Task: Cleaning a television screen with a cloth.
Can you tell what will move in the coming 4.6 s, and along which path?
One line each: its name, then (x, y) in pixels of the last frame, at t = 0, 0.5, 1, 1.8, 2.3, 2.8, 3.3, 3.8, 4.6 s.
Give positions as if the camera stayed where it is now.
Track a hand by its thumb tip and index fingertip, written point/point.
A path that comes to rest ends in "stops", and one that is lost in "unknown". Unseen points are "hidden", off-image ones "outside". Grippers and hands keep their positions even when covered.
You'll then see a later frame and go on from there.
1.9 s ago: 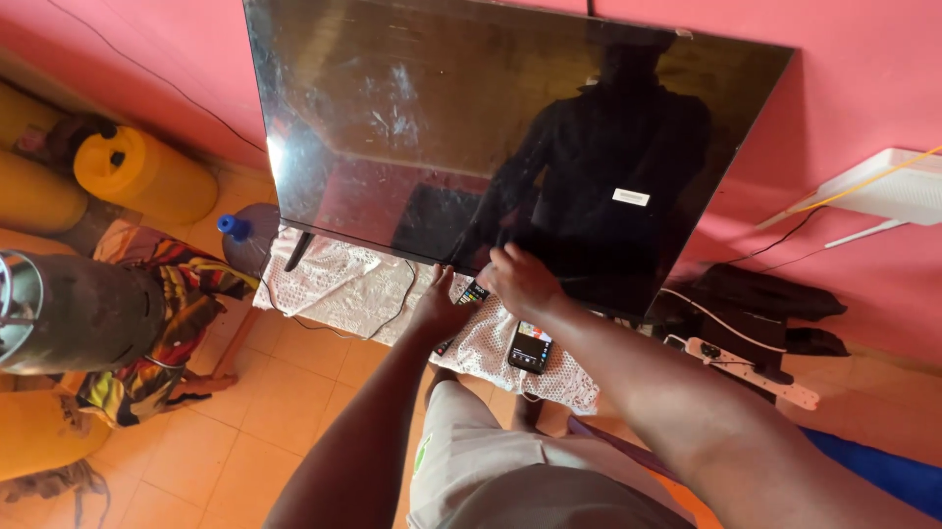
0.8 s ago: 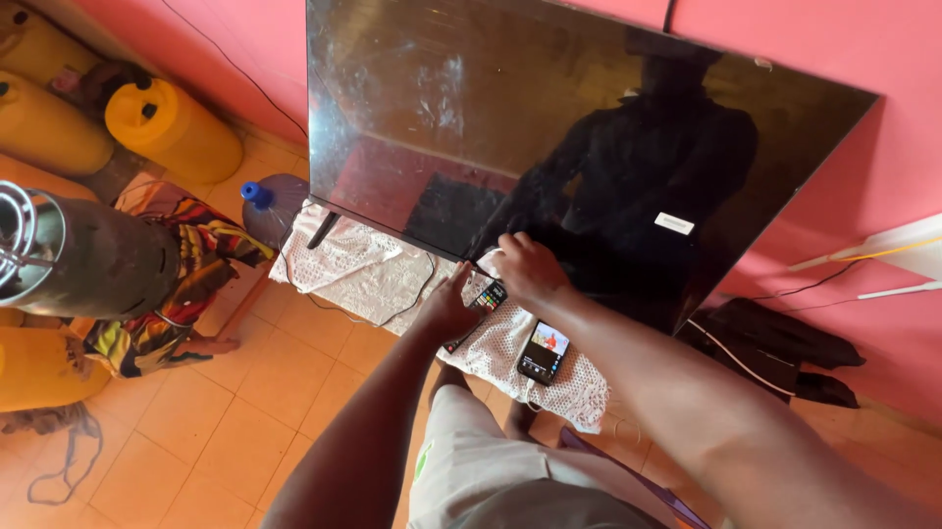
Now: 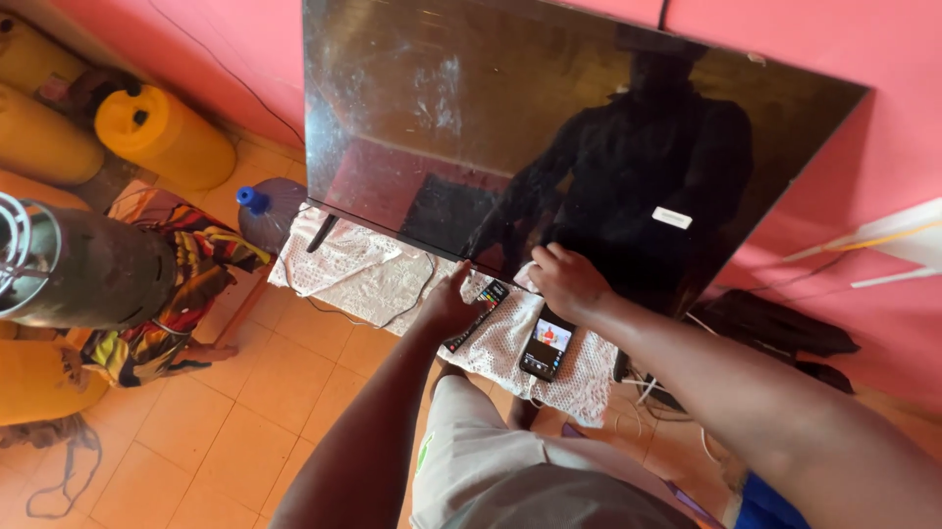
small pale pink cloth: (525, 276) (525, 274) (471, 249) (581, 283) (546, 281) (558, 280) stops
left hand: (487, 307)/(464, 259) (487, 303)/(463, 256) (490, 312)/(459, 261) (503, 308)/(467, 260) stops
right hand: (533, 279)/(540, 280) (540, 287)/(541, 287) (481, 253)/(485, 256) (595, 287)/(589, 285) (560, 283)/(563, 281) (577, 287)/(561, 259) stops

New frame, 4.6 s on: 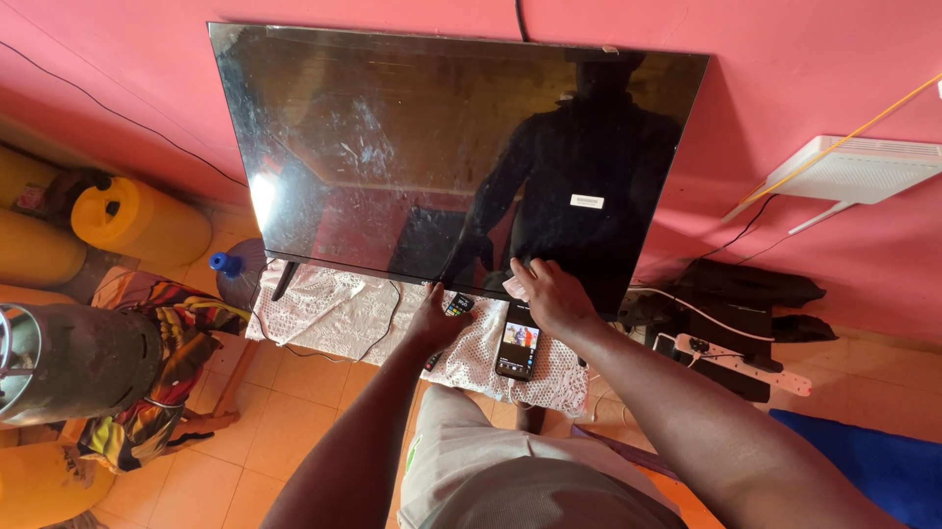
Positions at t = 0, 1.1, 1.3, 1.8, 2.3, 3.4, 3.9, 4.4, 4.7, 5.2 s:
small pale pink cloth: (515, 287) (516, 287) (512, 287) (512, 286) (511, 286) (507, 286) (502, 260) (488, 266) (501, 238) (500, 237)
right hand: (536, 289)/(516, 261) (534, 293)/(515, 263) (534, 292)/(515, 263) (530, 293)/(517, 262) (529, 292)/(518, 261) (521, 294)/(517, 264) (512, 264)/(498, 252) (489, 271)/(482, 262) (503, 242)/(504, 241) (504, 238)/(509, 237)

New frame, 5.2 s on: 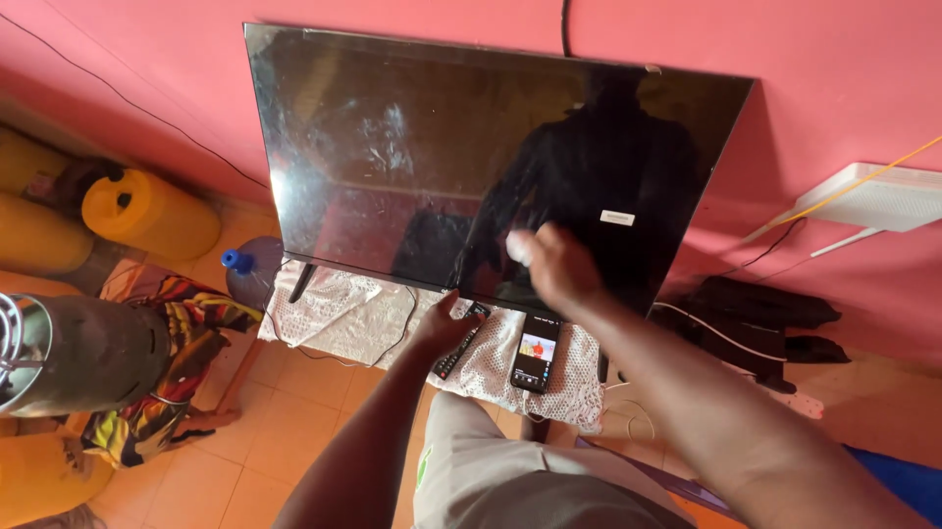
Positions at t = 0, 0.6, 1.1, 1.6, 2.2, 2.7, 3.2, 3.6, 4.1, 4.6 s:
small pale pink cloth: (518, 245) (487, 277) (486, 299) (587, 306) (570, 297) (573, 259) (591, 225) (535, 298) (538, 266) (601, 246)
left hand: (482, 318)/(452, 290) (484, 323)/(452, 291) (482, 327)/(452, 288) (483, 319)/(451, 281) (512, 311)/(477, 278) (510, 315)/(476, 281) (506, 321)/(475, 280) (508, 320)/(476, 282) (505, 323)/(477, 283) (495, 323)/(472, 283)
right hand: (522, 247)/(526, 246) (494, 283)/(495, 284) (491, 307)/(487, 305) (595, 304)/(594, 307) (591, 302)/(580, 292) (586, 260)/(577, 252) (604, 236)/(592, 221) (556, 308)/(545, 303) (550, 262)/(542, 260) (619, 247)/(610, 244)

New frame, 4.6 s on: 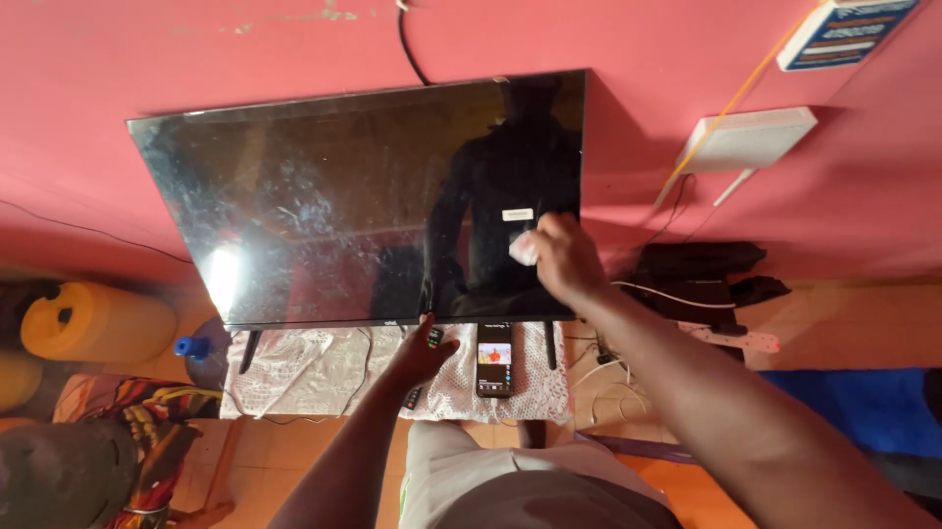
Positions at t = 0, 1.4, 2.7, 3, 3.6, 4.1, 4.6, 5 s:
small pale pink cloth: (524, 248) (538, 258) (548, 280) (542, 286) (540, 280) (539, 272) (523, 272) (519, 268)
right hand: (540, 245)/(531, 244) (553, 258)/(538, 250) (566, 286)/(558, 243) (561, 292)/(549, 246) (559, 289)/(548, 246) (555, 276)/(544, 232) (543, 275)/(527, 233) (541, 273)/(526, 231)

